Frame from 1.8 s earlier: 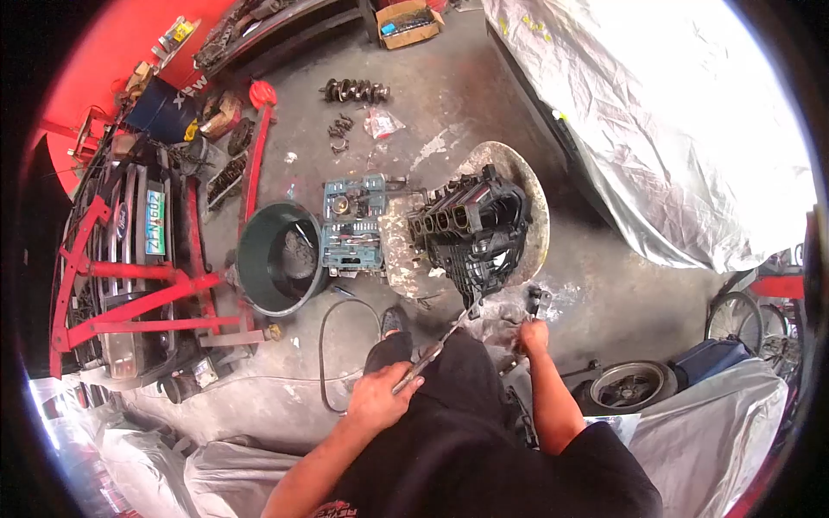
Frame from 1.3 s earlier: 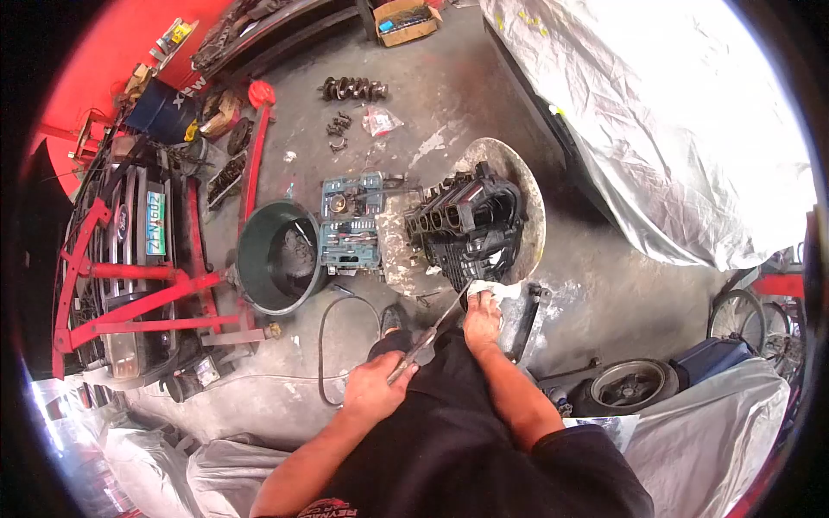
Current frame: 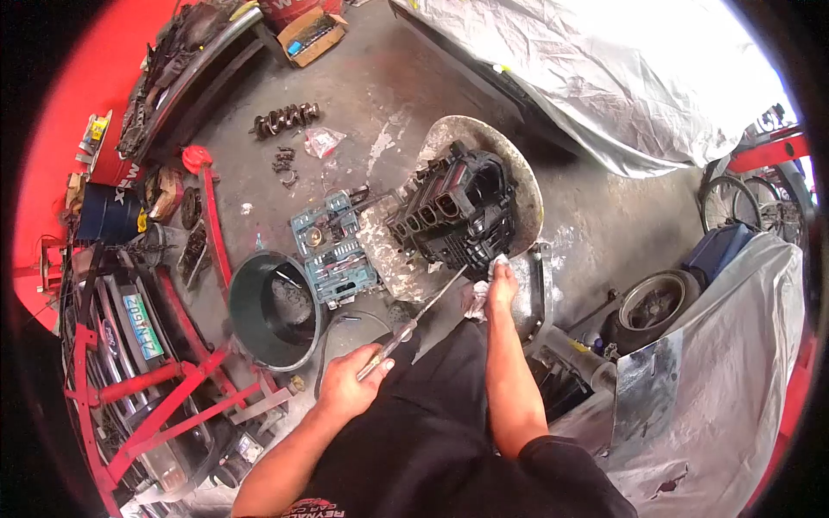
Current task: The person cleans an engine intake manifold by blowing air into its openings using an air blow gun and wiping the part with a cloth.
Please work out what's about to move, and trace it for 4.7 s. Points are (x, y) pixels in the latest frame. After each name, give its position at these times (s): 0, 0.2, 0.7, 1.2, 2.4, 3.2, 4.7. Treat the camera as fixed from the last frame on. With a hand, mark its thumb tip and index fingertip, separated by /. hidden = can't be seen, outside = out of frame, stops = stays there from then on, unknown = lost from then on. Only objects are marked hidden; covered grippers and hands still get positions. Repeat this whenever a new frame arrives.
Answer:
metal air blow gun: (403, 333) (380, 328) (379, 342) (369, 336) (373, 322) (353, 306) (376, 281)
stained white cloth: (481, 295) (484, 291) (510, 278) (507, 300) (355, 392) (500, 249) (456, 263)
left hand: (391, 364)/(382, 351) (368, 359)/(359, 344) (345, 367)/(345, 362) (340, 360)/(337, 364) (359, 377)/(357, 341) (350, 339)/(355, 335) (378, 304)/(387, 310)
right hand: (497, 262)/(490, 267) (497, 264)/(502, 276) (499, 297)/(510, 300) (508, 338)/(510, 329) (358, 372)/(356, 366) (497, 255)/(496, 237) (455, 258)/(457, 247)

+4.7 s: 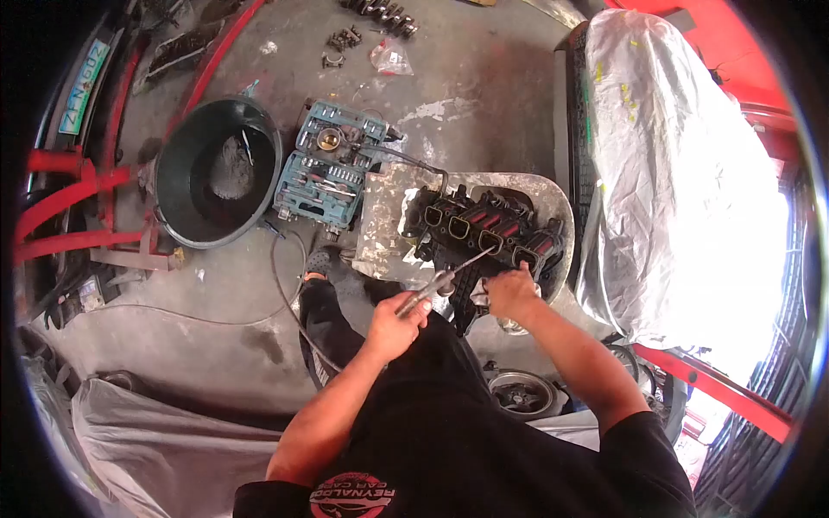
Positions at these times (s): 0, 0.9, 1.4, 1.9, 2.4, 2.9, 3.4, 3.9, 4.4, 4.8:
metal air blow gun: (442, 280) (442, 326) (454, 313) (483, 295) (420, 320) (387, 284) (411, 257) (397, 273) (426, 288) (413, 301)
stained white cloth: (490, 303) (493, 336) (506, 368) (503, 364) (502, 354) (482, 312) (475, 303) (458, 293) (451, 302) (460, 302)
left hand: (430, 303)/(430, 311) (422, 357)/(420, 343) (440, 340)/(434, 341) (475, 323)/(465, 311) (392, 349)/(388, 334) (376, 306)/(371, 314) (399, 271)/(396, 287) (388, 293)/(388, 299) (406, 316)/(398, 311) (394, 328)/(391, 328)
right hand: (497, 302)/(496, 290) (502, 339)/(493, 317) (502, 375)/(503, 358) (495, 366)/(501, 350) (500, 360)/(503, 334) (495, 312)/(487, 294) (476, 291)/(472, 279) (467, 291)/(464, 280) (459, 298)/(457, 283) (462, 293)/(460, 274)

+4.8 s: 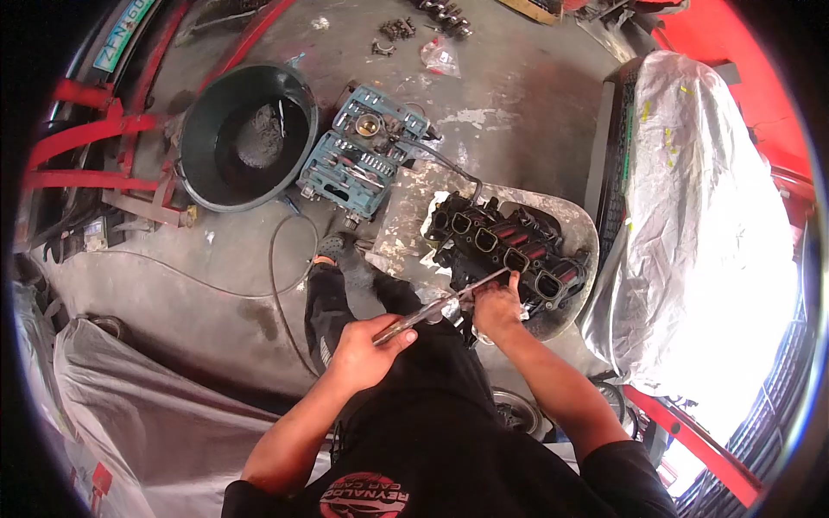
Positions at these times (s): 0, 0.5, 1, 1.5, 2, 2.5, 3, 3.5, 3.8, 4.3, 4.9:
metal air blow gun: (434, 308) (413, 308) (403, 301) (424, 268) (427, 279) (439, 277) (455, 276) (454, 277) (449, 277) (449, 280) (462, 281)
stained white cloth: (474, 316) (482, 325) (477, 321) (470, 349) (469, 356) (464, 359) (461, 358) (464, 357) (464, 357) (461, 355) (456, 355)
left hand: (410, 333)/(406, 332) (386, 331)/(386, 340) (382, 326)/(384, 332) (413, 289)/(406, 303) (410, 308)/(402, 303) (426, 303)/(413, 303) (443, 303)/(428, 294) (443, 309)/(428, 303) (437, 306)/(424, 299) (434, 314)/(423, 302) (442, 308)/(431, 300)
right hand: (479, 308)/(480, 287) (485, 313)/(485, 291) (481, 313)/(479, 291) (474, 349)/(476, 329) (471, 359)/(476, 342) (463, 357)/(469, 342) (458, 355)/(465, 339) stops

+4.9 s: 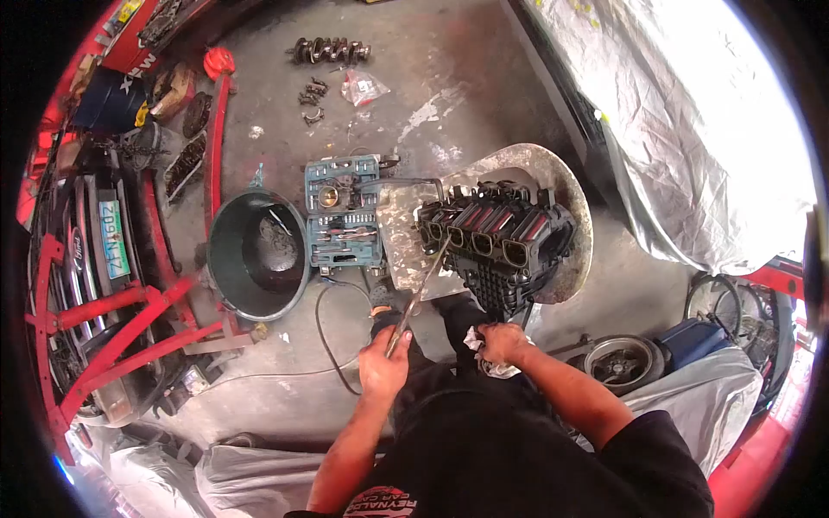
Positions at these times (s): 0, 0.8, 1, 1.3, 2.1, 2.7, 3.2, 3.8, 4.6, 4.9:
metal air blow gun: (416, 300) (395, 292) (382, 287) (369, 279) (369, 293) (375, 283) (378, 292) (365, 302) (345, 297) (358, 280)
stained white cloth: (482, 352) (432, 291) (433, 280) (434, 277) (419, 307) (446, 386) (474, 399) (443, 346) (429, 220) (445, 249)
left hand: (405, 333)/(396, 329) (377, 324)/(368, 313) (367, 316)/(361, 306) (355, 306)/(352, 299) (351, 317)/(349, 306) (373, 303)/(370, 301) (378, 315)/(376, 312) (362, 326)/(362, 329) (341, 317)/(341, 319) (354, 297)/(355, 301)
right hand: (480, 353)/(483, 335) (435, 294)/(436, 285) (441, 280)/(442, 271) (428, 274)/(430, 264) (411, 297)/(415, 290) (444, 384)/(448, 373) (468, 400)/(481, 388) (446, 344)/(441, 327) (434, 257)/(436, 250) (441, 295)/(435, 288)

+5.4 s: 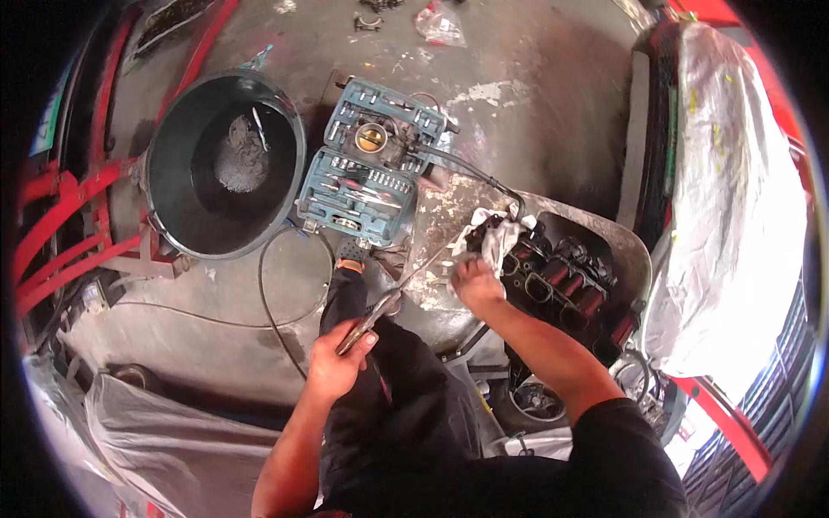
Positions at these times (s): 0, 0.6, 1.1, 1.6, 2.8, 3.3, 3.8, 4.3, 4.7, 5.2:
metal air blow gun: (389, 299) (448, 308) (464, 281) (449, 345) (518, 414) (547, 383) (549, 361) (502, 482) (519, 459) (535, 447)
stained white cloth: (497, 242) (463, 410) (483, 433) (516, 425) (594, 383) (602, 369) (666, 337) (656, 347) (664, 326) (668, 321)
left hand: (376, 337)/(371, 333) (429, 337)/(417, 343) (437, 294)/(436, 300) (432, 366)/(430, 368) (489, 441)/(479, 445) (529, 407)/(520, 398) (536, 380)/(527, 375) (475, 507)/(464, 490) (500, 480)/(488, 468) (511, 470)/(497, 455)
right hand: (463, 288)/(460, 280) (467, 421)/(456, 407) (475, 445)/(485, 431) (511, 438)/(521, 424) (590, 389)/(639, 360) (603, 377)/(635, 340) (626, 350)/(627, 321) (608, 359)/(610, 332) (613, 340)/(616, 310) (619, 337)/(613, 304)

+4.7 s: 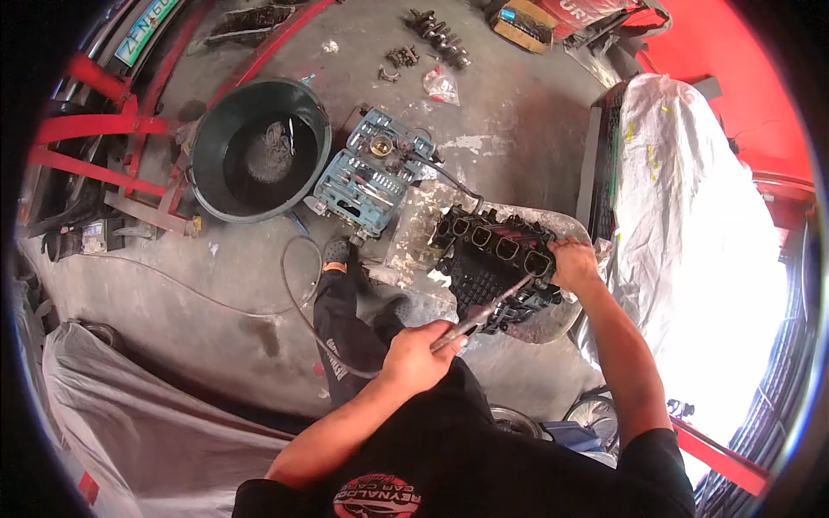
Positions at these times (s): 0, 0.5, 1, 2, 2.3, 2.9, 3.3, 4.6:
metal air blow gun: (479, 315) (490, 290) (478, 323) (365, 226) (378, 229) (380, 221) (384, 215) (476, 212)
stained white cloth: (597, 255) (598, 247) (589, 273) (581, 275) (582, 273) (583, 266) (582, 272) (571, 328)
black engine intake manifold: (499, 262) (500, 258) (494, 270) (482, 271) (480, 271) (482, 270) (479, 272) (484, 291)
left hand: (464, 339)/(451, 333) (472, 315)/(459, 307) (463, 347)/(453, 330) (347, 236)/(337, 247) (363, 239)/(359, 246) (363, 228)/(364, 230) (371, 227)/(362, 237) (466, 219)/(447, 216)
right hand: (556, 271)/(554, 248) (559, 263)/(549, 238) (546, 299)/(539, 279) (537, 287)/(529, 267) (537, 286)/(528, 266) (540, 283)/(530, 261) (539, 287)/(530, 266) (526, 337)/(524, 322)

